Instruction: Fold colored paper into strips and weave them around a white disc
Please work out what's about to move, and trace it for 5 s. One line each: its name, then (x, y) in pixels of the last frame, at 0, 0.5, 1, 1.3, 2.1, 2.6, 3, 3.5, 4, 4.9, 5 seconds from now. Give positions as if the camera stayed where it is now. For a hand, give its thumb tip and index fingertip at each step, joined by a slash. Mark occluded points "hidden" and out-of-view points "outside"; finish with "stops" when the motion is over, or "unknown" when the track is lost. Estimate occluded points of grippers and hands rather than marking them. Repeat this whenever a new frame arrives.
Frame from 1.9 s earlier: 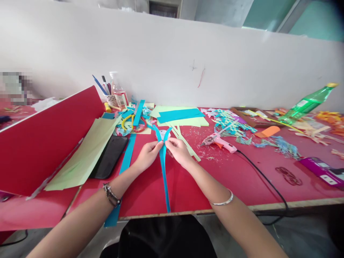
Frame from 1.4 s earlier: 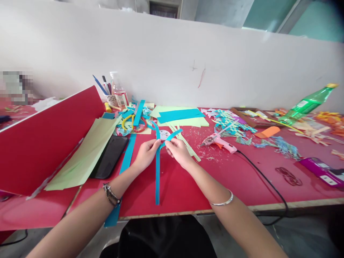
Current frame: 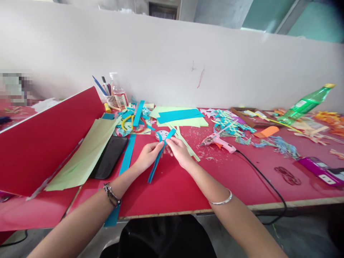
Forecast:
narrow blue paper strip: (160, 138) (158, 135) (161, 135) (158, 133) (161, 132) (162, 131) (161, 129) (163, 129) (163, 128) (159, 128) (158, 128)
narrow blue paper strip: (170, 134) (169, 135) (169, 133) (171, 134) (172, 130) (175, 131) (171, 128) (175, 130) (172, 128) (166, 127) (166, 127)

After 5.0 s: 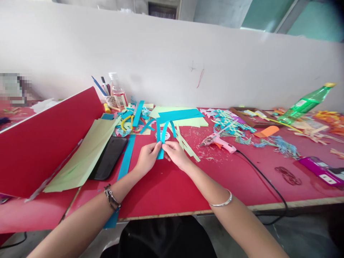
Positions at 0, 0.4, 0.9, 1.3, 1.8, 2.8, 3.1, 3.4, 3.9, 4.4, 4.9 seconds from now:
narrow blue paper strip: (158, 128) (163, 128) (152, 123) (163, 130) (175, 146) (157, 139) stops
narrow blue paper strip: (166, 128) (172, 128) (175, 130) (168, 125) (178, 135) (164, 141) stops
wide blue paper strip: (124, 166) (124, 166) (124, 166) (124, 166) (124, 166) (124, 166) (124, 166) (127, 182) (136, 205) (156, 197) (211, 166)
left hand: (161, 142)/(161, 155) (162, 144)/(159, 153) (155, 138)/(152, 149) (164, 145)/(163, 155) (173, 162)/(167, 171) (160, 147)/(150, 162) (103, 217)/(126, 181) (117, 212)/(133, 195) (141, 222)/(151, 202) (121, 152)/(116, 134) (124, 153)/(121, 134)
right hand: (162, 145)/(166, 153) (164, 140)/(165, 150) (165, 141)/(168, 151) (161, 144)/(165, 149) (170, 126)/(169, 131) (167, 124)/(167, 119) (179, 157)/(173, 155) (168, 191)/(159, 176) (143, 208)/(134, 202) (162, 200)/(152, 199) (211, 173)/(203, 171)

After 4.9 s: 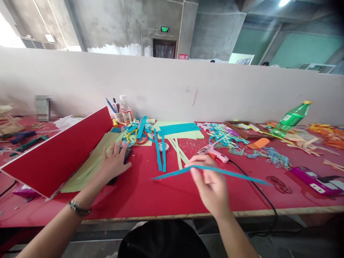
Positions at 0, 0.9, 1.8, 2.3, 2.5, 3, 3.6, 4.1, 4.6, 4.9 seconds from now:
wide blue paper strip: (196, 167) (176, 197) (170, 194) (165, 194) (165, 194) (167, 195) (167, 195) (172, 193) stops
left hand: (130, 161)/(128, 144) (156, 196)/(158, 195) (152, 197)/(150, 201) (153, 198)/(148, 201) (152, 197)/(149, 200) (153, 196)/(148, 198) (146, 194)/(146, 197) (157, 220)/(160, 203) (164, 230)/(163, 202) (167, 230)/(165, 199)
right hand: (195, 172)/(189, 170) (168, 202)/(165, 199) (162, 197)/(166, 202) (162, 196)/(167, 199) (162, 195)/(168, 199) (163, 195)/(168, 199) (163, 194)/(168, 198) (162, 193)/(167, 198) (163, 194)/(168, 197) (176, 193)/(179, 195)

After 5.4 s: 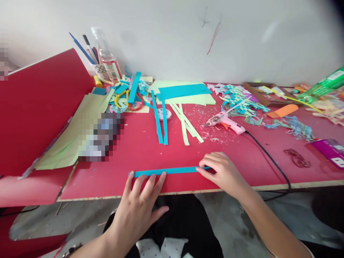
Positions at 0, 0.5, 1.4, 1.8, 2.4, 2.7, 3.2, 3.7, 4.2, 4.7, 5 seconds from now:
wide blue paper strip: (175, 171) (172, 168) (169, 169) (168, 168) (167, 169) (166, 168) (167, 168) (164, 172) stops
left hand: (167, 203)/(165, 173) (169, 185)/(169, 167) (167, 167)/(163, 170) (177, 176)/(186, 169) (199, 202)/(197, 171) (199, 200)/(197, 170) (199, 200)/(197, 170) (185, 171)/(184, 164) (180, 168)/(174, 169) (176, 167)/(173, 167) (172, 173)/(185, 169)
right hand: (199, 167)/(203, 171) (196, 168)/(197, 171) (200, 165)/(204, 169) (199, 165)/(203, 168) (205, 165)/(208, 169) (206, 164)/(209, 168) (228, 161)/(231, 167) (195, 169)/(189, 164) (191, 166)/(192, 168) stops

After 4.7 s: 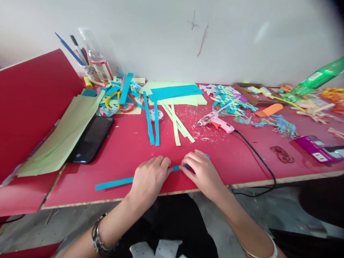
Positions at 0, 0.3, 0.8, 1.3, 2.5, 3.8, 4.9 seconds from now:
wide blue paper strip: (155, 175) (154, 175) (155, 174) (158, 171) (150, 173) (160, 169) (144, 177)
left hand: (168, 168)/(164, 169) (163, 175)/(176, 170) (162, 173)/(174, 169) (159, 173)/(167, 167) (113, 175)/(126, 169) (136, 199)/(139, 174) (164, 171)/(162, 172)
right hand: (181, 166)/(183, 169) (182, 165)/(184, 168) (187, 165)/(191, 166) (211, 157)/(214, 160) (171, 169)/(170, 171) (199, 185)/(198, 163) (185, 166)/(186, 167)

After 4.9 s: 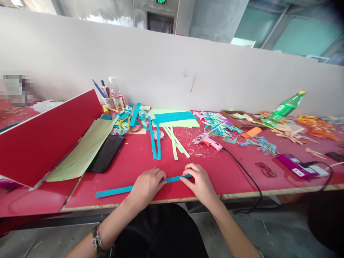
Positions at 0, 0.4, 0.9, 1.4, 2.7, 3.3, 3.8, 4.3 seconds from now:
wide blue paper strip: (149, 185) (148, 184) (152, 184) (149, 182) (146, 175) (147, 176) (156, 176) (156, 178)
left hand: (165, 180)/(164, 182) (158, 182)/(158, 182) (129, 187)/(131, 186) (132, 185)/(135, 185) (155, 176)/(159, 167) (155, 176)/(159, 172) (155, 177)/(157, 173) (155, 179)/(155, 177)
right hand: (182, 176)/(184, 178) (187, 174)/(189, 177) (196, 173)/(196, 174) (168, 182)/(162, 175) (167, 173)/(165, 174) (167, 174)/(166, 175) (168, 175)/(166, 178) (169, 175)/(166, 178)

